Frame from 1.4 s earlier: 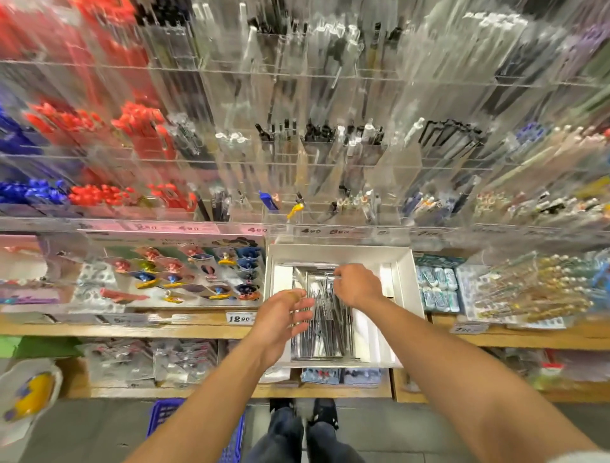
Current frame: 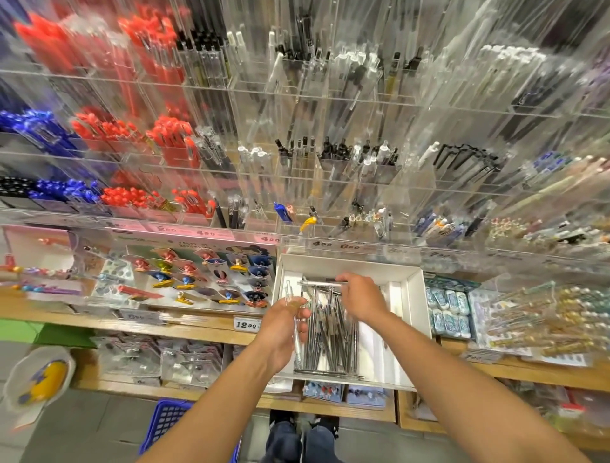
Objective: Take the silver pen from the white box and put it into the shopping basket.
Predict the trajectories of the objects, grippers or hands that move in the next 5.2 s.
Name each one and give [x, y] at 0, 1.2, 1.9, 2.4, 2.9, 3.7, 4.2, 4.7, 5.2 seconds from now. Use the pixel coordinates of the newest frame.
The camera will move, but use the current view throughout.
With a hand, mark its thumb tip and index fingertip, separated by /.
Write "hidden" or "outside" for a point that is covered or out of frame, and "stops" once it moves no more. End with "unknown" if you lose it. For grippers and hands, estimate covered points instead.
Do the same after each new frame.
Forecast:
bunch of white pens: [295, 323] [282, 317] [274, 332] [267, 330] [276, 334] [270, 335] [274, 338] [289, 337] [280, 334]
left hand: [294, 304]/[306, 302] [293, 303]/[300, 300] [276, 301]/[290, 309] [273, 303]/[282, 310] [285, 296]/[289, 308] [282, 310]/[282, 310] [287, 307]/[286, 309] [314, 307]/[314, 315] [291, 302]/[292, 310]
right hand: [346, 285]/[336, 279] [320, 327]/[313, 315] [309, 309]/[307, 308] [310, 312]/[315, 320] [324, 323]/[317, 311] [319, 292]/[322, 302] [316, 272]/[317, 276] [302, 322]/[310, 325] [329, 339]/[323, 333]

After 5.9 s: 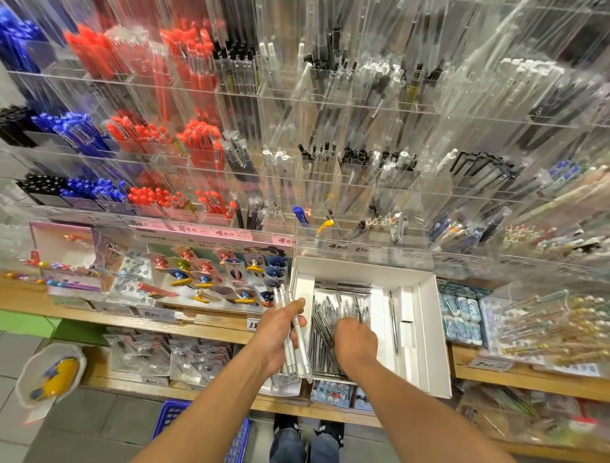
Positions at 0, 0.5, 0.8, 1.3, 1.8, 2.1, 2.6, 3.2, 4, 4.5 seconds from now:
bunch of white pens: [293, 333] [296, 333] [303, 330] [308, 335] [304, 336] [304, 335] [310, 329] [317, 330] stops
left hand: [302, 301]/[305, 309] [307, 302]/[306, 310] [317, 303]/[313, 304] [328, 311]/[327, 313] [323, 309]/[319, 311] [323, 310]/[315, 312] [341, 310]/[326, 307] [339, 314]/[338, 315] [340, 311]/[324, 308] [341, 319]/[334, 314]
right hand: [351, 342]/[345, 337] [337, 334]/[339, 344] [339, 316]/[344, 322] [333, 319]/[332, 326] [366, 314]/[357, 314] [356, 314]/[353, 310] [353, 287]/[354, 288] [364, 304]/[362, 298] [352, 294]/[353, 295] [340, 271]/[340, 280]

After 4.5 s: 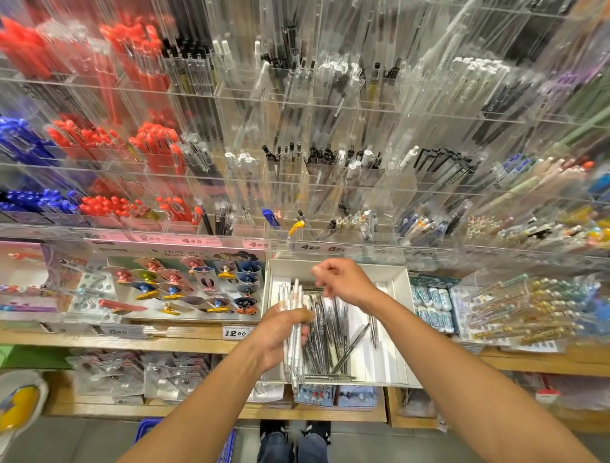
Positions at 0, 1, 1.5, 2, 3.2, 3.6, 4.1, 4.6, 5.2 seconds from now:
bunch of white pens: [293, 334] [286, 336] [287, 337] [283, 344] [259, 371] outside outside outside outside
single white pen: hidden hidden [339, 314] [348, 314] [329, 323] [237, 403] outside outside outside
left hand: [317, 320]/[310, 315] [312, 318]/[284, 308] [307, 322]/[293, 312] [301, 324]/[302, 323] [274, 343]/[276, 336] [195, 458]/[191, 435] outside outside outside
right hand: [314, 272]/[315, 280] [341, 310]/[340, 304] [338, 292]/[341, 296] [343, 290]/[347, 300] [333, 331]/[319, 327] [229, 400]/[214, 394] outside outside outside

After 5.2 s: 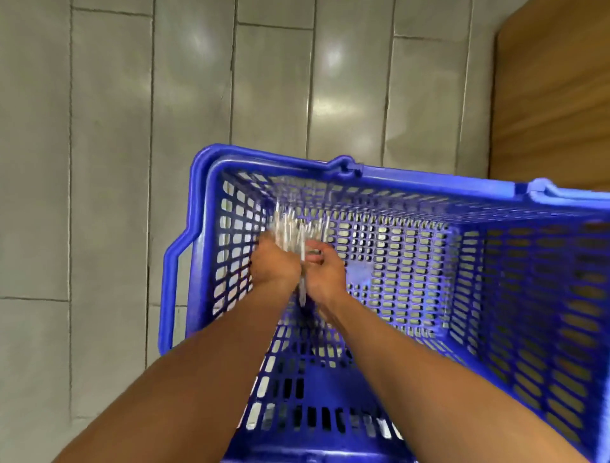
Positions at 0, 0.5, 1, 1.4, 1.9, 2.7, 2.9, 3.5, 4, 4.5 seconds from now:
bunch of white pens: [285, 241] [290, 239] [300, 258] [300, 258] hidden hidden hidden hidden hidden hidden
single white pen: [302, 265] [308, 252] [322, 265] [322, 265] hidden hidden hidden hidden hidden hidden
left hand: [288, 255]/[272, 237] [291, 257]/[269, 230] [276, 265]/[276, 258] [299, 438]/[348, 437] unknown
right hand: [308, 260]/[303, 251] [302, 279]/[303, 254] [337, 285]/[333, 271] outside unknown

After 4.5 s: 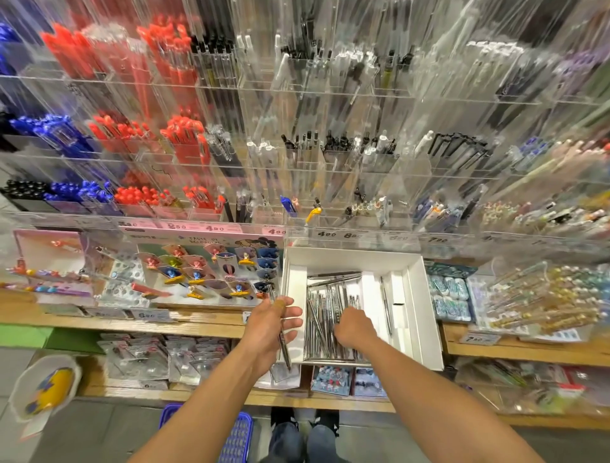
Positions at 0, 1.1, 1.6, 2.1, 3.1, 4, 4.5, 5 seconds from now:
bunch of silver pens: [281, 336] [286, 328] [283, 331] [289, 330] [300, 324] [299, 322] [290, 317] [293, 317]
left hand: [282, 299]/[293, 301] [295, 299]/[294, 302] [293, 302]/[292, 306] [300, 301]/[299, 305] [304, 300]/[306, 299] [322, 288]/[296, 290] [311, 294]/[304, 297] [311, 289]/[309, 293]
right hand: [341, 328]/[344, 332] [355, 329]/[349, 330] [347, 328]/[341, 328] [338, 330]/[343, 334] [390, 318]/[384, 313] [302, 318]/[310, 322] [354, 280]/[340, 276] [359, 299]/[352, 296]

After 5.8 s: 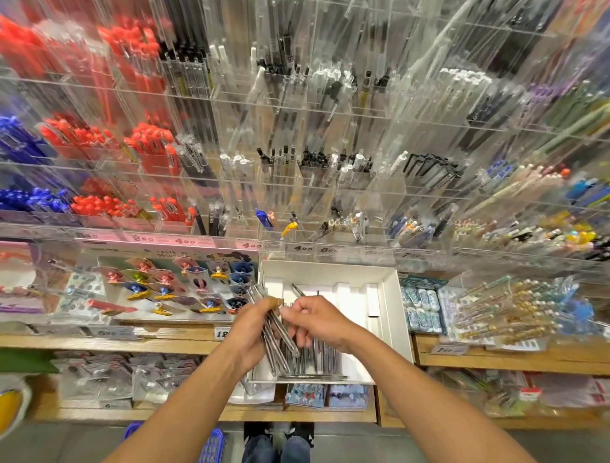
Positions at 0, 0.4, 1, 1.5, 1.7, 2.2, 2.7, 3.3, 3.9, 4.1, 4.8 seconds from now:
bunch of silver pens: [274, 332] [263, 332] [271, 332] [266, 336] [266, 334] [267, 336] [268, 343] [279, 342] [268, 346] [268, 346] [249, 346]
left hand: [282, 303]/[282, 307] [279, 304]/[278, 307] [288, 297]/[288, 306] [284, 309]/[279, 312] [284, 308]/[282, 311] [284, 310]/[283, 309] [283, 316]/[277, 313] [291, 316]/[293, 317] [285, 320]/[283, 319] [287, 318]/[282, 318] [268, 322]/[266, 323]
right hand: [277, 315]/[287, 321] [326, 317]/[321, 308] [295, 334]/[296, 325] [324, 324]/[326, 336] [329, 339]/[324, 341] [320, 348]/[320, 342] [324, 355]/[326, 351] [294, 349]/[301, 370] [309, 343]/[308, 346] [302, 327]/[309, 333] [290, 343]/[291, 340]

